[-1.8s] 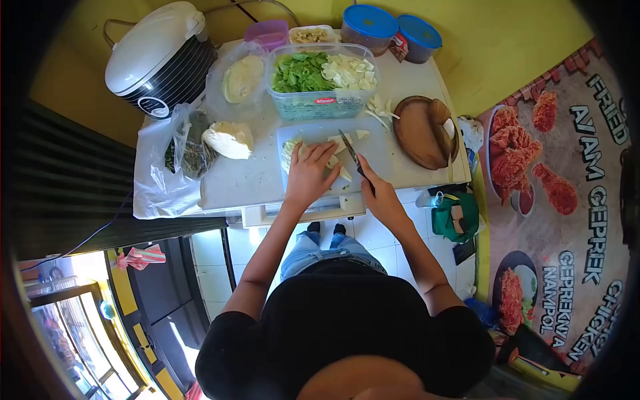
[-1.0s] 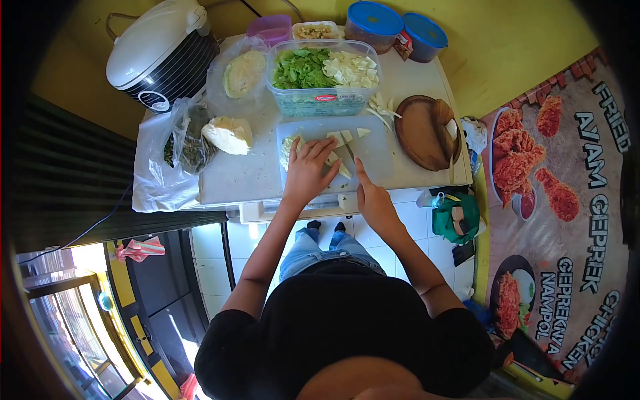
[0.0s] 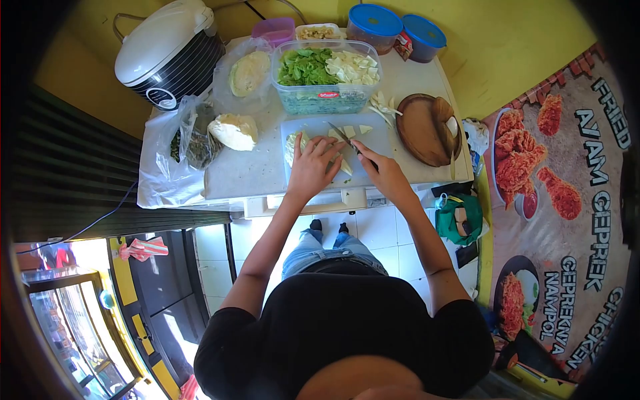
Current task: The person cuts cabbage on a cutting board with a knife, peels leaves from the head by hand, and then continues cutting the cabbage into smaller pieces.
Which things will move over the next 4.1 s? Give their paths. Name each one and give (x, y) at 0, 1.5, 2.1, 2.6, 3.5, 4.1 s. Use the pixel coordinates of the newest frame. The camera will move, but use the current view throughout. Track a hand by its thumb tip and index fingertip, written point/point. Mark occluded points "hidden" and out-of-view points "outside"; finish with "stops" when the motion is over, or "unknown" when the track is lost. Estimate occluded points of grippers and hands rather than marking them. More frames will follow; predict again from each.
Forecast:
black-handled kitchen knife: (353, 147) (357, 147) (350, 149) (356, 155) (361, 166) (357, 163)
left hand: (338, 158)/(342, 144) (337, 155)/(333, 139) (338, 155)/(333, 139) (331, 150)/(329, 136) (342, 172)/(345, 158) (336, 171)/(338, 159)
right hand: (361, 159)/(355, 140) (367, 163)/(360, 144) (357, 171)/(354, 145) (363, 175)/(359, 151) (369, 185)/(367, 161) (363, 185)/(362, 158)

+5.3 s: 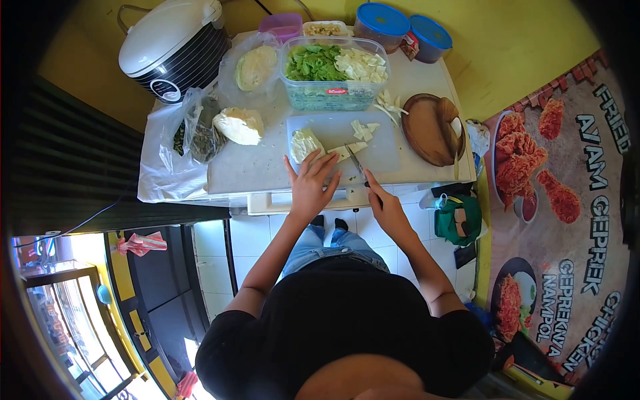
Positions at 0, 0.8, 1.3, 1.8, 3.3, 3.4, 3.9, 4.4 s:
black-handled kitchen knife: (361, 171) (354, 172) (346, 164) (366, 167) (348, 159) (347, 159) (335, 149) (331, 153)
small cabbage wedge: (305, 145) (305, 145) (305, 145) (305, 145) (321, 143) (321, 143) stops
right hand: (367, 193)/(368, 166) (360, 189)/(357, 165) (354, 193)/(351, 162) (372, 186)/(370, 161) (351, 172)/(343, 145) (351, 174)/(344, 147) (344, 174)/(338, 145) (338, 181)/(332, 148)

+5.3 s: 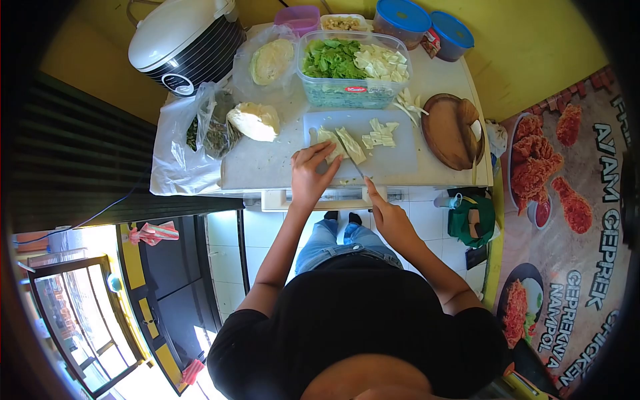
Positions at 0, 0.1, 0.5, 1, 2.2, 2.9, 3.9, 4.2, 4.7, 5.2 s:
black-handled kitchen knife: (358, 168) (360, 170) (383, 165) (384, 155) (377, 164) (362, 159) (353, 160) (349, 156) (350, 169) (364, 157)
small cabbage wedge: (331, 144) (323, 142) (320, 133) (316, 134) (316, 134) (316, 134) (316, 134) (316, 134) (318, 145) (330, 148)
cabbage strip: (352, 146) (352, 146) (352, 148) (355, 138) (352, 141) (350, 141) (332, 150) (329, 150) hidden hidden
left hand: (336, 159)/(332, 145) (331, 160)/(329, 146) (343, 157)/(349, 148) (360, 149)/(355, 143) (342, 156)/(344, 146) (341, 156)/(342, 146) (336, 154)/(327, 130) (336, 154)/(327, 131) (311, 147)/(304, 132) (330, 169)/(331, 156)
right hand: (372, 208)/(369, 176) (374, 208)/(369, 177) (393, 186)/(388, 162) (391, 177)/(390, 151) (382, 192)/(382, 165) (366, 184)/(364, 154) (362, 188)/(357, 158) (359, 185)/(353, 155) (359, 191)/(352, 165) (369, 177)/(369, 148)

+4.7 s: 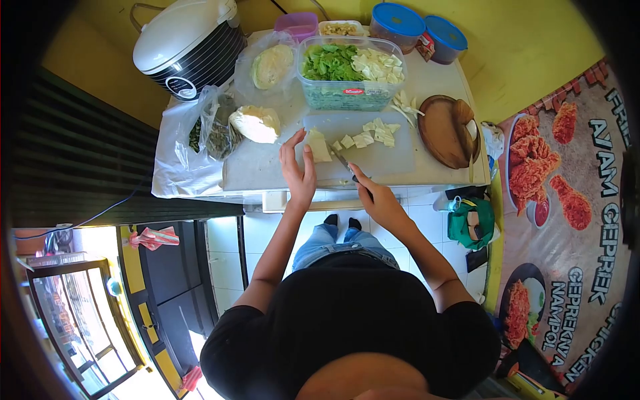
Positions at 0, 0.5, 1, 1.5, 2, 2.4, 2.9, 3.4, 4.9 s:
black-handled kitchen knife: (349, 169) (362, 157) (347, 150) (343, 150) (350, 162) (354, 163) (351, 163) (346, 157) (370, 159)
small cabbage wedge: (318, 146) (329, 149) (333, 140) stops
left hand: (311, 148)/(304, 133) (329, 169)/(330, 156) (337, 160)/(331, 150) (336, 163)/(334, 156) (335, 161)/(333, 155) (335, 161)/(334, 154) (335, 161)/(334, 154) (335, 162)/(333, 155) (329, 154)/(332, 142)
right hand: (358, 191)/(351, 165) (368, 177)/(367, 148) (354, 174)/(350, 145) (350, 176)/(343, 145) (363, 194)/(357, 162) (365, 192)/(359, 162) (364, 191)/(357, 162) (355, 188)/(351, 158) (378, 180)/(372, 154)

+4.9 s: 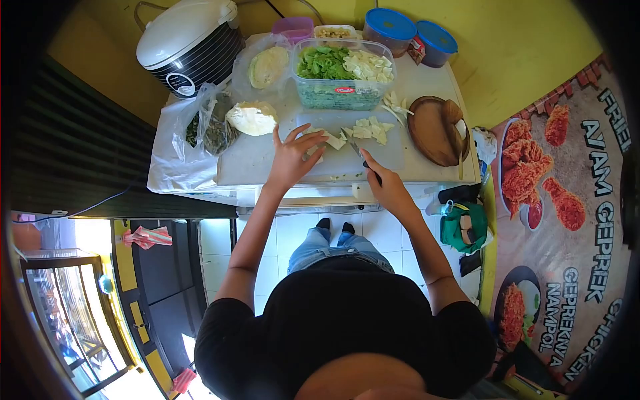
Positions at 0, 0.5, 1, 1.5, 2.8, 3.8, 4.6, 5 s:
black-handled kitchen knife: (360, 155) (365, 153) (346, 148) (343, 148) (339, 149) (345, 160) (335, 154) (333, 151)
small cabbage wedge: (327, 139) (333, 135) (327, 136) (325, 137) (310, 152) stops
left hand: (321, 150)/(323, 139) (329, 149)/(331, 140) (328, 153)/(329, 140) (327, 152)/(326, 142) (324, 151)/(320, 138) (320, 148)/(317, 137) (317, 149)/(310, 129) (316, 149)/(310, 129)
right hand: (368, 175)/(363, 150) (371, 173)/(368, 147) (353, 174)/(350, 146) (350, 175)/(348, 146) (345, 177)/(343, 147) (354, 187)/(349, 159) (343, 179)/(340, 151) (342, 179)/(338, 149)

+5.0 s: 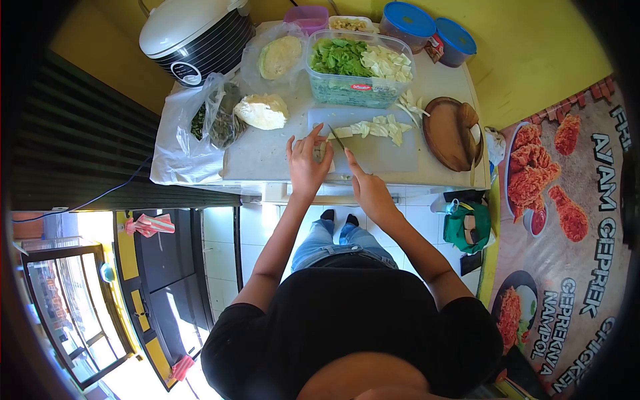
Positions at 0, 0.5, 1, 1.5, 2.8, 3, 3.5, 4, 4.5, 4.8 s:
black-handled kitchen knife: (345, 150) (348, 156) (365, 148) (415, 142) (424, 140) (421, 137) (413, 136) (412, 135) stops
bunch of chopped cabbage pieces: (380, 128) (380, 128) (380, 128) (386, 128) (383, 138) (385, 145) (399, 73) (389, 51) (386, 61) (386, 61)
left hand: (328, 146)/(322, 126) (328, 148)/(319, 126) (325, 138)/(322, 118) (355, 140)/(361, 127) (387, 150)/(392, 139) (390, 154)/(387, 143) (418, 80)/(398, 65) (408, 49)/(403, 47) (389, 97)/(394, 92) (353, 134)/(364, 127)
right hand: (353, 179)/(351, 148) (359, 178)/(352, 152) (374, 172)/(368, 146) (417, 163)/(418, 138) (426, 163)/(427, 141) (424, 158)/(425, 136) (416, 155)/(416, 133) stops

